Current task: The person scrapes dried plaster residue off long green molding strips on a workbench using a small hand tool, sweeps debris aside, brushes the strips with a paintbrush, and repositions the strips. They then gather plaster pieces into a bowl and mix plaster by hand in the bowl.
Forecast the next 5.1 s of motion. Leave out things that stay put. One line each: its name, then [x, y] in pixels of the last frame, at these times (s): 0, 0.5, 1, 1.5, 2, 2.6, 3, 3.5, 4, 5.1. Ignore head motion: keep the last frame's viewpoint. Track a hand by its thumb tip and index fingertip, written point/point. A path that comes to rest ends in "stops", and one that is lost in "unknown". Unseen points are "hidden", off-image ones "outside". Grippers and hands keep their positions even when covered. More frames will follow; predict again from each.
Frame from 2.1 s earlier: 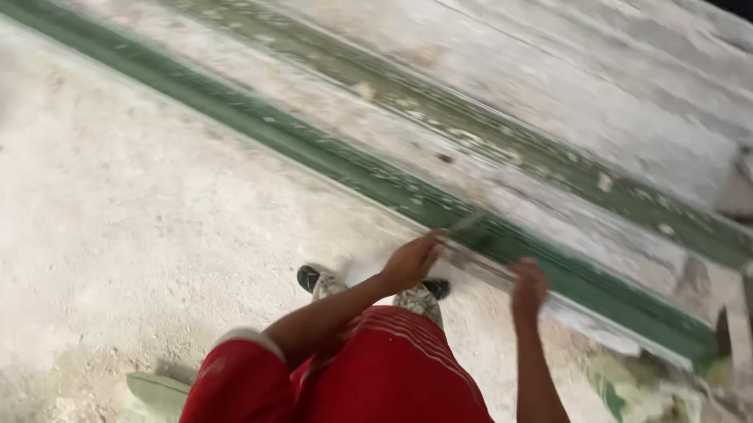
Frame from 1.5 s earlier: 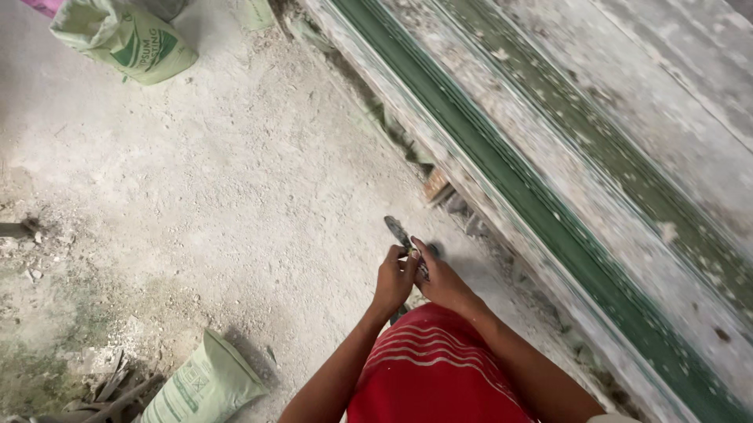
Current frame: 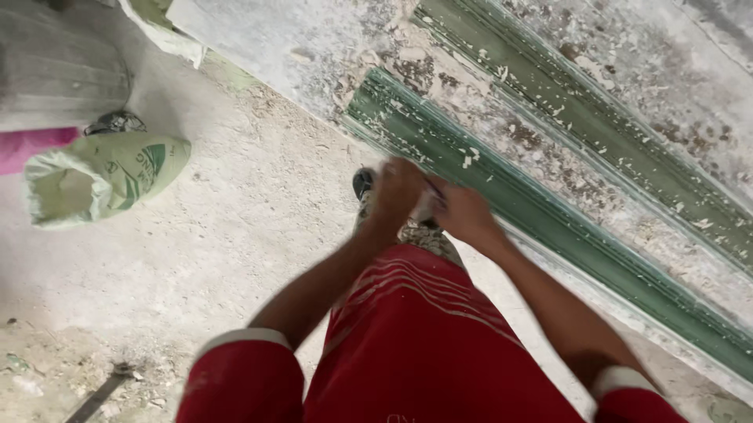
small metal putty knife: [428, 195] [406, 175] [401, 168] [403, 166] [454, 201] [482, 213] [537, 242] [544, 240] [556, 252] [565, 278]
left hand: [410, 180]/[407, 164] [380, 164]/[376, 143] [397, 196]/[401, 182] [372, 167]/[396, 161] [436, 195]/[454, 193] [459, 203]/[468, 205] [525, 238]/[526, 240] [528, 231]/[532, 224] [553, 245]/[544, 237] [550, 270]/[563, 269]
right hand: [433, 204]/[426, 174] [400, 184]/[391, 153] [406, 251]/[412, 215] [532, 256]/[566, 278] [532, 259]/[574, 286] [539, 261]/[581, 286] [548, 266]/[586, 288] [536, 257]/[570, 272] [601, 305]/[638, 327] [600, 310]/[634, 327]

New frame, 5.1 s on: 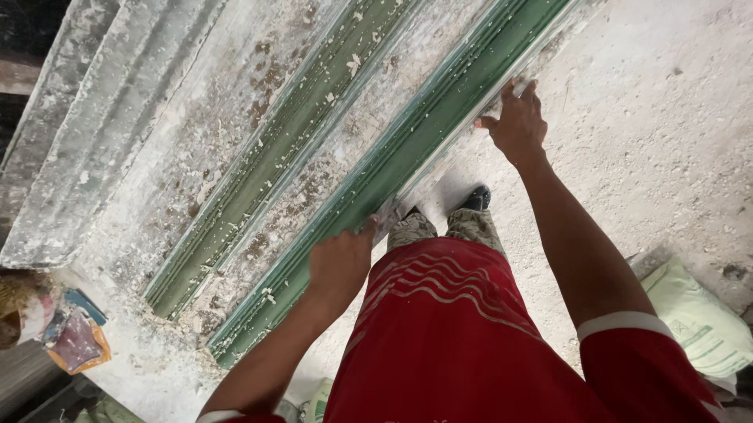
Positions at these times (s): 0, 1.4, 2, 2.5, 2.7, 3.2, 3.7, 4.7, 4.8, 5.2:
small metal putty knife: [381, 219] [493, 68] [420, 159] [486, 101] [473, 106] [556, 6] outside outside outside outside
left hand: [360, 244]/[372, 218] [473, 98]/[465, 105] [412, 173]/[417, 151] [470, 125]/[481, 96] [454, 137]/[460, 111] [523, 46]/[536, 22] outside outside outside outside
right hand: [475, 125]/[512, 79] [463, 130]/[490, 99] [585, 2]/outside [592, 8]/outside outside outside [613, 2]/outside outside outside outside

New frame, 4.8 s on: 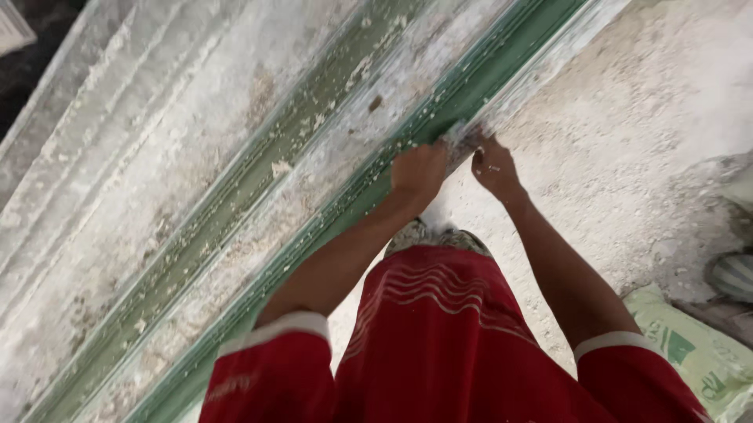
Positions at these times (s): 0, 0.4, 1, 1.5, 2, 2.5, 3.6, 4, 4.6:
small metal putty knife: [451, 137] [421, 160] [441, 164] [441, 166] [455, 152] [468, 140] [489, 116] [483, 79] hidden
left hand: [426, 161]/[427, 153] [407, 177]/[409, 168] [425, 193]/[425, 171] [432, 182]/[437, 165] [433, 181]/[439, 160] [445, 168]/[448, 148] [474, 148]/[471, 131] [470, 120]/[465, 97] [520, 108]/[518, 105]
right hand: [475, 147]/[474, 119] [490, 152]/[476, 131] [542, 58]/[543, 4] [546, 56]/[542, 7] [549, 51]/outside [552, 44]/outside outside outside outside

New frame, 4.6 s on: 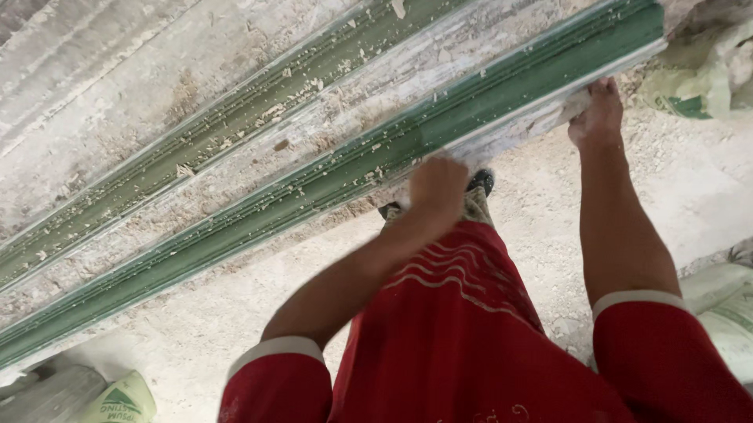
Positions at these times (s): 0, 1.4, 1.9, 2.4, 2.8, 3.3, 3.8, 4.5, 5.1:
small metal putty knife: hidden [473, 133] [469, 141] [497, 117] [573, 93] [490, 127] [269, 297] [84, 347] outside
left hand: [429, 186]/[431, 182] [434, 162]/[444, 146] [454, 151]/[468, 131] [497, 121]/[489, 132] [560, 101]/[572, 81] [469, 160]/[473, 134] [291, 305]/[279, 299] [102, 350]/[97, 344] outside
right hand: [605, 63]/[596, 46] [655, 53]/[629, 37] [643, 49]/[615, 44] [615, 55]/[589, 57] [630, 45]/[599, 52] [574, 166]/[587, 168] [325, 267]/[329, 258] [92, 318]/[109, 312] [56, 268]/[75, 260]

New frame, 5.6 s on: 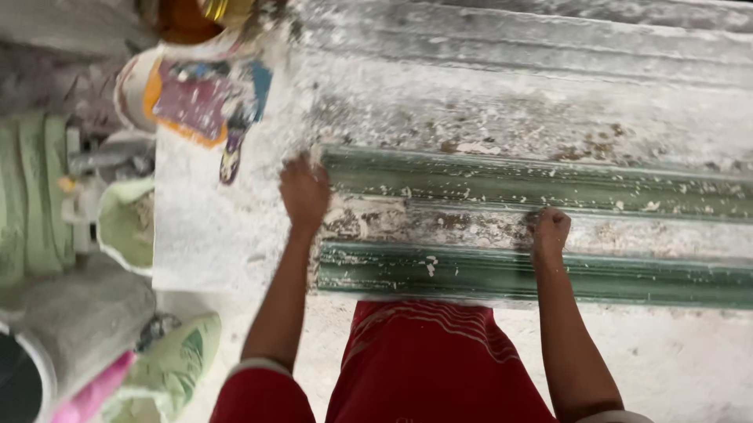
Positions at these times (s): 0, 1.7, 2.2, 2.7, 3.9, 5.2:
long dark green molding strip: [529, 277] [529, 277] [529, 277] [529, 277] [544, 270] [572, 265]
long olive green molding strip: [535, 188] [567, 219] [576, 104] [554, 77] hidden [546, 47]
left hand: [315, 163]/[294, 145] [452, 237]/[476, 210] [467, 86]/[489, 78] [502, 58]/[505, 45] [333, 244]/[319, 244] [462, 276]/[482, 259]
right hand: [546, 197]/[547, 203] outside/[732, 234] outside outside [626, 286]/[616, 275] outside

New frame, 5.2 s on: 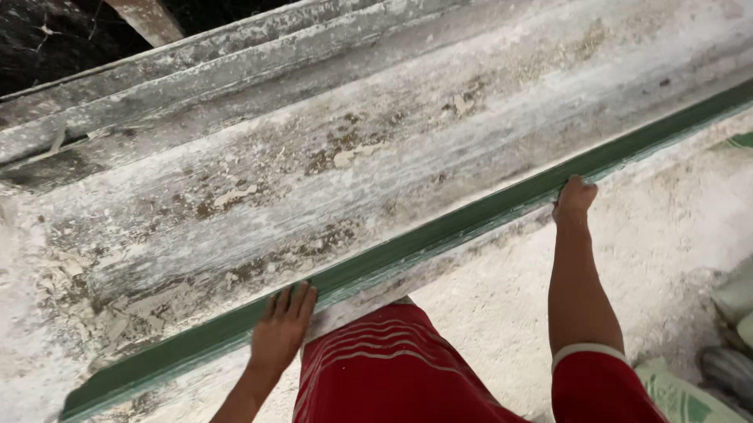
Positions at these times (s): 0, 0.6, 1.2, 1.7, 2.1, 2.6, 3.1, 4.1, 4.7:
long dark green molding strip: [429, 239] [352, 103] [313, 100] [321, 74] [321, 74] [321, 74] [321, 74] hidden hidden
left hand: [303, 311]/[309, 286] [211, 139]/[228, 112] [205, 111]/[218, 72] [74, 127]/[68, 124] [37, 192]/[32, 186] outside outside outside [0, 399]/[10, 378]
right hand: [577, 162]/[570, 166] [509, 13]/[516, 16] outside/[496, 11] [385, 137]/[385, 129] [283, 219]/[285, 207] [179, 296]/[198, 298] [158, 317]/[171, 311] [253, 317]/[250, 302] [277, 293]/[276, 276]

